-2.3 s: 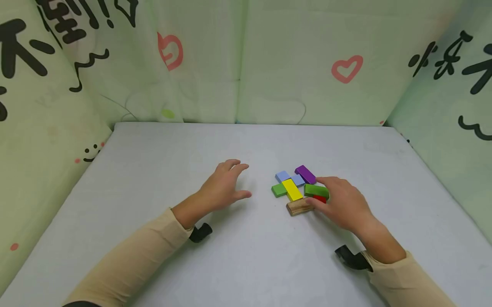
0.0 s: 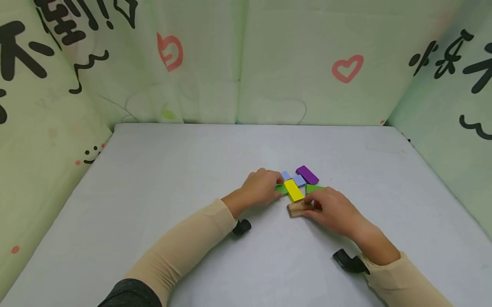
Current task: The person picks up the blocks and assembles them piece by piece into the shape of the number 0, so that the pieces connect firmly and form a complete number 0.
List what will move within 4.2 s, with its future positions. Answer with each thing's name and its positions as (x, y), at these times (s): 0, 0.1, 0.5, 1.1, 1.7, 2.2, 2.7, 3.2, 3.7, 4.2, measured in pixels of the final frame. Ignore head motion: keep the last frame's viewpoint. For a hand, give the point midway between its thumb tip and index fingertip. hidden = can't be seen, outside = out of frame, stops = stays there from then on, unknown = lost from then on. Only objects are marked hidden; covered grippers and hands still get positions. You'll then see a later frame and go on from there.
natural wood rectangular block: (299, 209) (299, 209) (299, 211) (299, 214) (296, 217) (294, 219) stops
small green block: (281, 190) (281, 190) (280, 193) (279, 197) (278, 200) (278, 203) (279, 205) (279, 207) stops
left hand: (288, 188) (289, 188) (288, 189) (286, 194) (284, 196) (283, 198) (284, 200) (284, 202) stops
right hand: (310, 208) (310, 209) (310, 210) (309, 214) (306, 216) (304, 219) (302, 220) stops

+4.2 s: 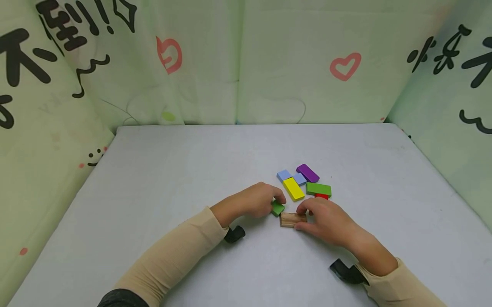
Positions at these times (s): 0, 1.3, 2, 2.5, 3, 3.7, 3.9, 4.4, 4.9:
left hand: (283, 204) (284, 204) (289, 212) stops
right hand: (302, 220) (302, 220) (302, 220) (303, 216) (321, 196) (328, 198) (328, 198) (327, 200) (323, 202)

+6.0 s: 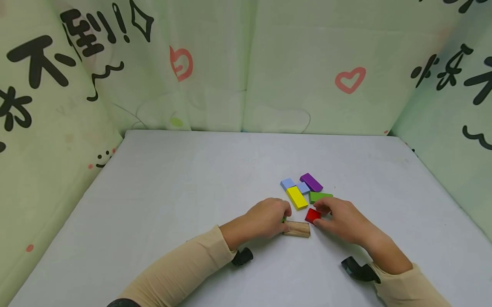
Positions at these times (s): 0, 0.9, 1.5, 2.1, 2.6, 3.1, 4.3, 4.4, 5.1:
right hand: (318, 214) (316, 216) (316, 217) (316, 218) (316, 218) (325, 207) (328, 200) (328, 200) (324, 202)

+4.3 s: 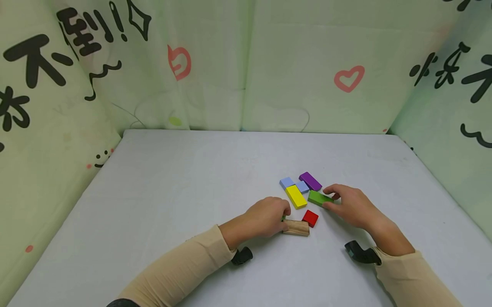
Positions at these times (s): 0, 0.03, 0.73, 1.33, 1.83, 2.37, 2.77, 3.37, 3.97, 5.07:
long green rectangular block: (320, 200) (320, 199) (318, 202) (317, 203) (316, 202) (313, 200) (312, 199) (308, 196) (301, 193) (298, 192)
purple rectangular block: (310, 182) (310, 182) (310, 182) (310, 182) (310, 182) (310, 182) (310, 182) (310, 182) (304, 173) (304, 173)
light blue square block: (302, 187) (302, 187) (302, 187) (302, 187) (302, 187) (302, 187) (301, 184) (299, 183) (295, 179) (292, 178)
right hand: (327, 198) (327, 199) (323, 201) (321, 201) (320, 200) (318, 198) (316, 197) (312, 195) (305, 192) (303, 192)

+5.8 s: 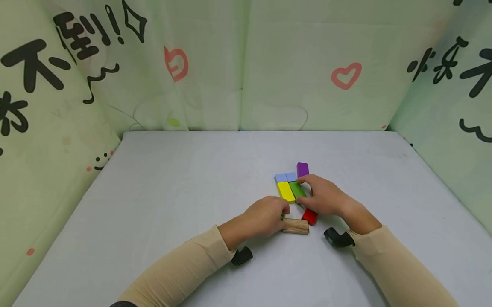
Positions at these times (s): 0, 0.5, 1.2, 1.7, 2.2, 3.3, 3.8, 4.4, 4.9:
long green rectangular block: (298, 191) (302, 194) (305, 195) (308, 195) stops
right hand: (302, 190) (307, 191) (311, 193) (314, 194) stops

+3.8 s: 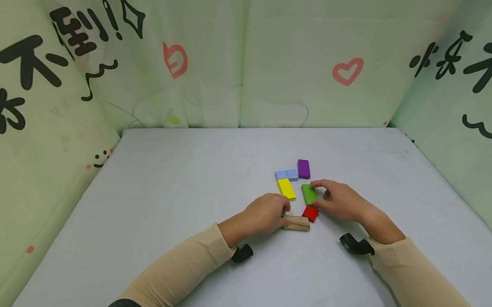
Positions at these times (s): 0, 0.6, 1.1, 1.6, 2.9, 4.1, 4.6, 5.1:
purple rectangular block: (304, 169) (304, 169) (304, 169) (304, 169) (304, 169) (300, 163) (293, 161) (288, 160)
right hand: (315, 194) (314, 194) (315, 194) (315, 194) (315, 188) (304, 170) (300, 170) (295, 171)

